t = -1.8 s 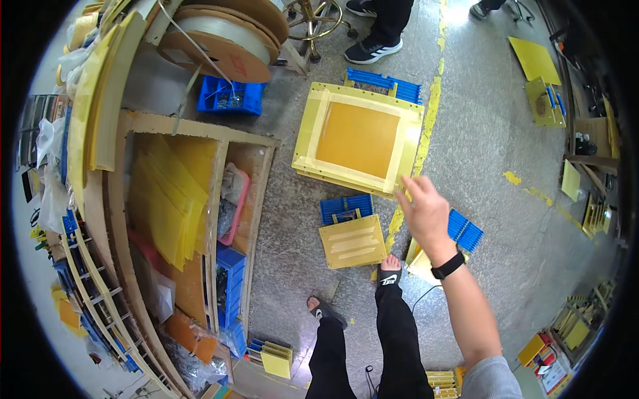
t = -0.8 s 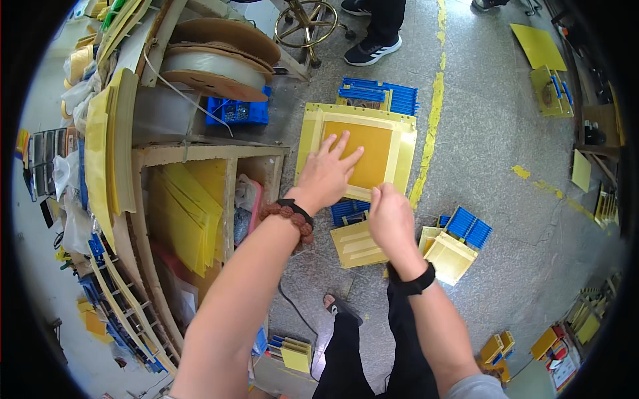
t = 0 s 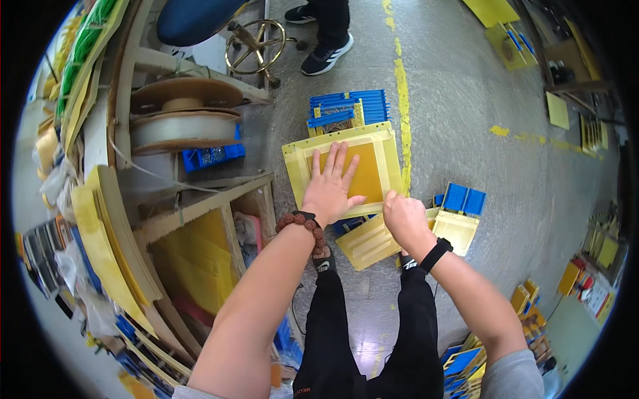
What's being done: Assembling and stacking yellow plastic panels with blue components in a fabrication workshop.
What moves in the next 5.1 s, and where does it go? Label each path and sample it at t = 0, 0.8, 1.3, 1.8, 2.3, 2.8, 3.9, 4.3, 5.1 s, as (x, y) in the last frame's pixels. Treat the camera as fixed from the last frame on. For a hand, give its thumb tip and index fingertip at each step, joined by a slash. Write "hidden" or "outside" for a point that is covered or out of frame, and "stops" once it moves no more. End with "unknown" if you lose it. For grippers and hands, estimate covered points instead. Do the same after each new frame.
yellow panel with square amber centre: (344, 174) (344, 174) (344, 174) (344, 171) (341, 249) (364, 260) (360, 255) (360, 255) hidden
yellow panel with wide taped amber centre: hidden hidden hidden hidden (337, 168) (337, 168) (339, 230) (371, 270) (360, 254)
taped orange panel with dark screws: hidden hidden hidden hidden hidden hidden (367, 175) (367, 175) (342, 171)
strip of masking tape: (383, 174) (321, 265) (345, 315) (447, 147) (411, 238) (392, 245) (423, 213) (413, 251) (405, 147)
right hand: (392, 203)/(395, 205) (314, 312)/(319, 307) (353, 332)/(362, 337) (428, 166)/(434, 173) (392, 259)/(402, 265) (387, 253)/(392, 260) (390, 238)/(400, 238) (398, 266)/(402, 268) (382, 163)/(387, 169)

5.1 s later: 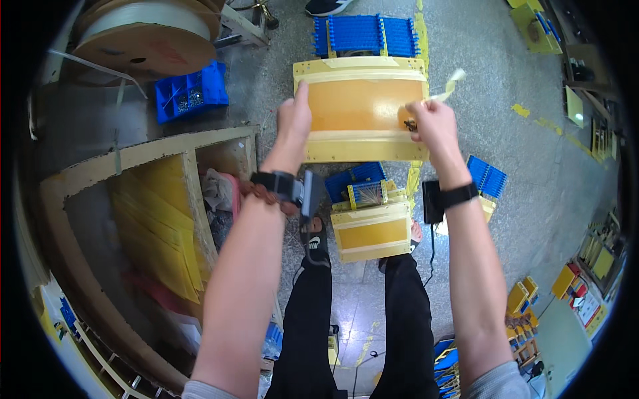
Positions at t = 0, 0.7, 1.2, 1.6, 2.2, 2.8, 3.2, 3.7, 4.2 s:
taped orange panel with dark screws: (361, 108) (371, 249) stops
strip of masking tape: (446, 90) (426, 230) (459, 154) (425, 165) hidden hidden hidden (388, 279) (433, 211)
strip of masking tape: hidden (369, 143) (369, 143) (369, 143) (369, 143) (392, 149) (257, 368) (343, 274) (391, 239)
left hand: (295, 87)/(311, 96) (319, 244)/(336, 244) (359, 173)/(359, 160) (376, 118)/(378, 92) (374, 120)/(380, 93) (373, 121)/(380, 93) (371, 117)/(378, 93) (398, 279)/(408, 257) (313, 167)/(324, 167)
right hand: (412, 110)/(416, 119) (408, 249)/(405, 252) (431, 158)/(438, 155) (429, 151)/(429, 148) (424, 148)/(429, 144) (420, 156)/(423, 155) outside/(298, 398) (381, 287)/(391, 286) (449, 173)/(446, 194)

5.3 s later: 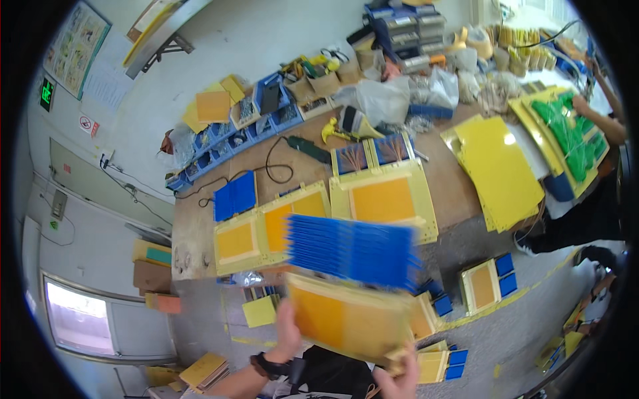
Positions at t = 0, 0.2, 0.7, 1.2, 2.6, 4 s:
two-tone orange and beige panel: (349, 319) (268, 254) (290, 222) stops
cream-framed glossy amber panel: (481, 286) (481, 286) (481, 286) (481, 286) (441, 363) (446, 368)
taped pale yellow panel with exposed wiring: hidden hidden hidden hidden (481, 286) (478, 320)
left hand: (287, 307)/(300, 304) (236, 256)/(248, 259) (250, 242)/(249, 236) (420, 297)/(420, 296) (446, 355)/(449, 344) (483, 306)/(485, 301)
right hand: (378, 364)/(389, 353) (287, 276)/(300, 261) (328, 265)/(337, 280) (434, 359)/(428, 368) (441, 377)/(438, 376) (465, 334)/(464, 333)

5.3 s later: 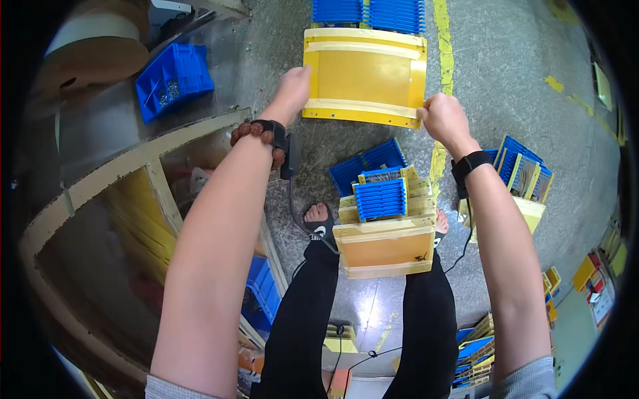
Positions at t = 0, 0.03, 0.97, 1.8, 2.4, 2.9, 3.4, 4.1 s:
golden yellow panel with blue connectors: (364, 78) (364, 79) (365, 76) outside outside outside outside hidden
left hand: (307, 67)/(303, 72) (310, 67)/(309, 74) (315, 45)/(325, 61) outside outside outside outside outside/(460, 395)
right hand: (423, 110)/(431, 112) (424, 110)/(431, 111) (418, 96)/(425, 106) outside outside outside outside outside/(424, 390)

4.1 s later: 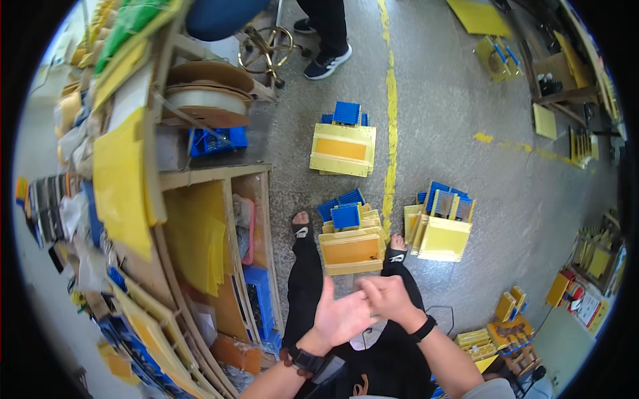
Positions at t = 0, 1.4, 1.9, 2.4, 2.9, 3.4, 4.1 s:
yellow panel with narrow orange stripe: (342, 150) (319, 166) (282, 190) (290, 178) stops
left hand: (331, 275)/(382, 280) (296, 152)/(298, 156) (266, 183)/(265, 187) (280, 173)/(277, 177) (280, 174)/(276, 179) (284, 174)/(278, 180) (287, 173)/(281, 179)
right hand: (365, 285)/(362, 278) (353, 167)/(355, 168) (379, 158)/(382, 161) (375, 170)/(375, 164) (376, 172)/(377, 170) (376, 173)/(378, 171) (356, 163)/(361, 166)

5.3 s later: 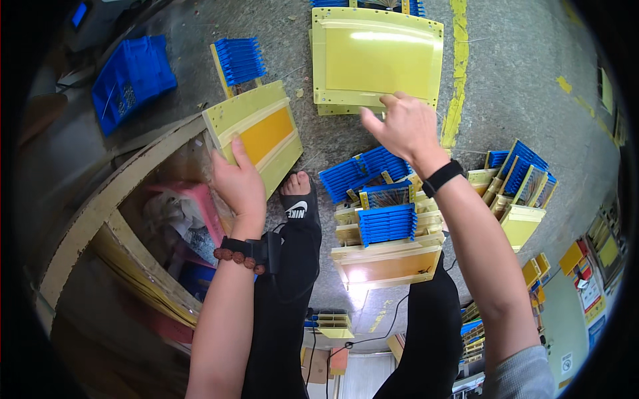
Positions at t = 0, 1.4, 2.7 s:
right hand: (375, 107)/(392, 115) (374, 105)/(375, 107) (410, 77)/(414, 91)

